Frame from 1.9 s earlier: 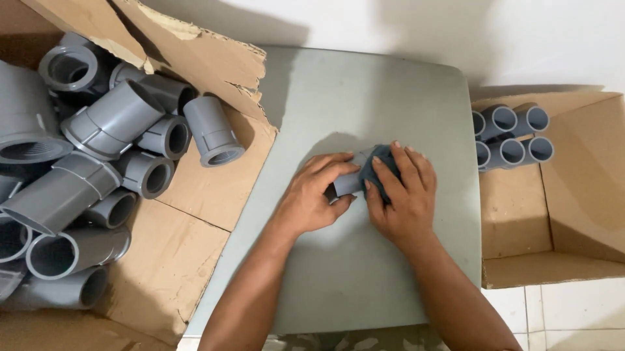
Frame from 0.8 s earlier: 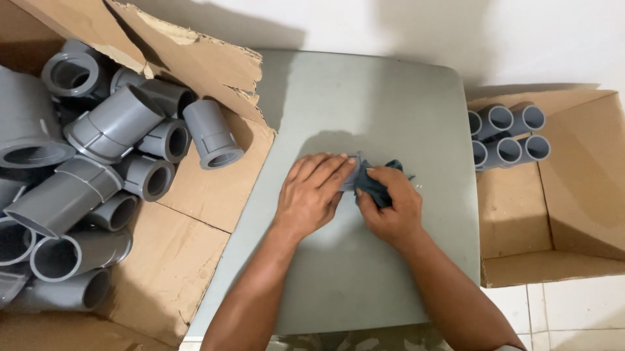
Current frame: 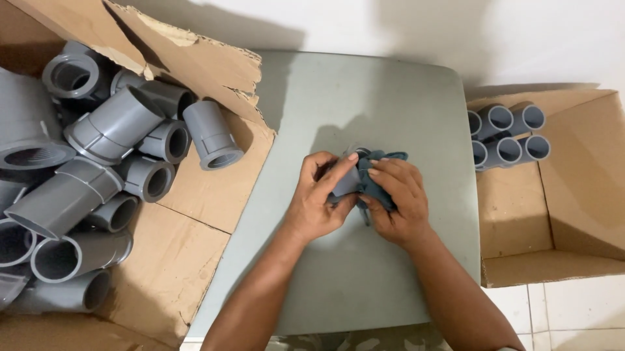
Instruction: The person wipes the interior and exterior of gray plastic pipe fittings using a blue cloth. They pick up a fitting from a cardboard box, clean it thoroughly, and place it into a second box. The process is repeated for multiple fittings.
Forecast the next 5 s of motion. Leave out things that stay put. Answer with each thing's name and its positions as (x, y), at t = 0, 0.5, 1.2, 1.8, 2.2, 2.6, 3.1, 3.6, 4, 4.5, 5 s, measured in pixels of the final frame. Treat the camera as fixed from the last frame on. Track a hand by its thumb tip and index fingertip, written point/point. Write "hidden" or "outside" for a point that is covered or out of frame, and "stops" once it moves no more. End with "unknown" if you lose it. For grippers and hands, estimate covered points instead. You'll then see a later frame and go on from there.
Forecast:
gray plastic pipe fitting: (348, 180) (352, 174) (351, 176) (353, 191) (347, 216) (353, 260) (357, 304) (353, 304) (360, 307) (361, 313) (358, 312)
blue cloth: (376, 176) (377, 177) (377, 180) (382, 196) (374, 225) (382, 262) (382, 298) (382, 303) (382, 290) (390, 303) (381, 306)
left hand: (356, 191)/(352, 156) (353, 191)/(344, 185) (355, 197)/(357, 190) (373, 213)/(365, 208) (367, 245)/(359, 243) (374, 288)/(367, 283) (362, 336)/(363, 328) (355, 334)/(361, 325) (376, 336)/(360, 304) (365, 334)/(378, 297) (370, 332)/(357, 303)
right hand: (360, 193)/(371, 170) (373, 193)/(374, 170) (371, 194)/(371, 168) (367, 191)/(372, 180) (359, 225)/(362, 220) (367, 257)/(369, 250) (368, 293)/(369, 286) (367, 298)/(365, 291) (372, 294)/(370, 288) (369, 302)/(370, 300) (368, 307)/(366, 303)

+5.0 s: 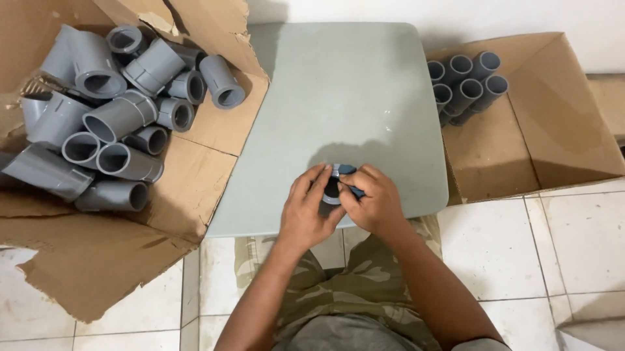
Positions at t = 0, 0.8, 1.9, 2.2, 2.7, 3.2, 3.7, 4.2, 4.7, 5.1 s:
gray plastic pipe fitting: (334, 186) (333, 192) (333, 191) (332, 193) (332, 183) (330, 190) (330, 173) (322, 160) (316, 137) (314, 133)
blue cloth: (353, 183) (352, 182) (353, 191) (349, 192) (345, 186) (340, 191) (337, 170) (332, 160) (327, 146) (323, 138)
left hand: (346, 204)/(329, 169) (338, 215)/(333, 167) (339, 212)/(335, 164) (339, 213)/(325, 171) (340, 199)/(332, 162) (334, 202)/(331, 165) (333, 187)/(328, 159) (330, 175)/(320, 144) (323, 153)/(313, 122) (323, 149)/(311, 121)
right hand: (343, 185)/(341, 182) (344, 188)/(342, 185) (352, 194)/(342, 184) (351, 195)/(339, 182) (339, 184)/(335, 161) (340, 184)/(336, 162) (339, 166)/(328, 146) (332, 158)/(327, 137) (329, 136)/(319, 121) (327, 144)/(321, 123)

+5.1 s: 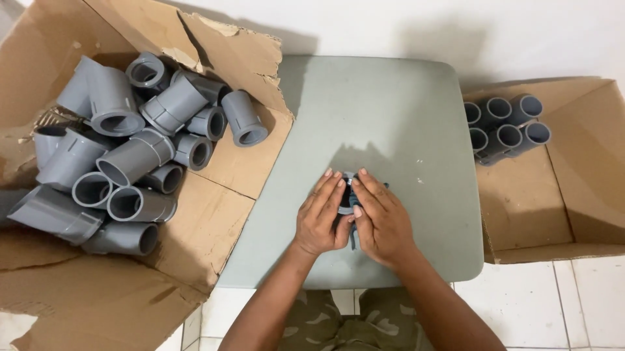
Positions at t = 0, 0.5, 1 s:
gray plastic pipe fitting: (346, 194) (352, 195) (353, 205)
left hand: (355, 214)/(344, 182) (356, 214)/(347, 186) (354, 226)/(349, 191)

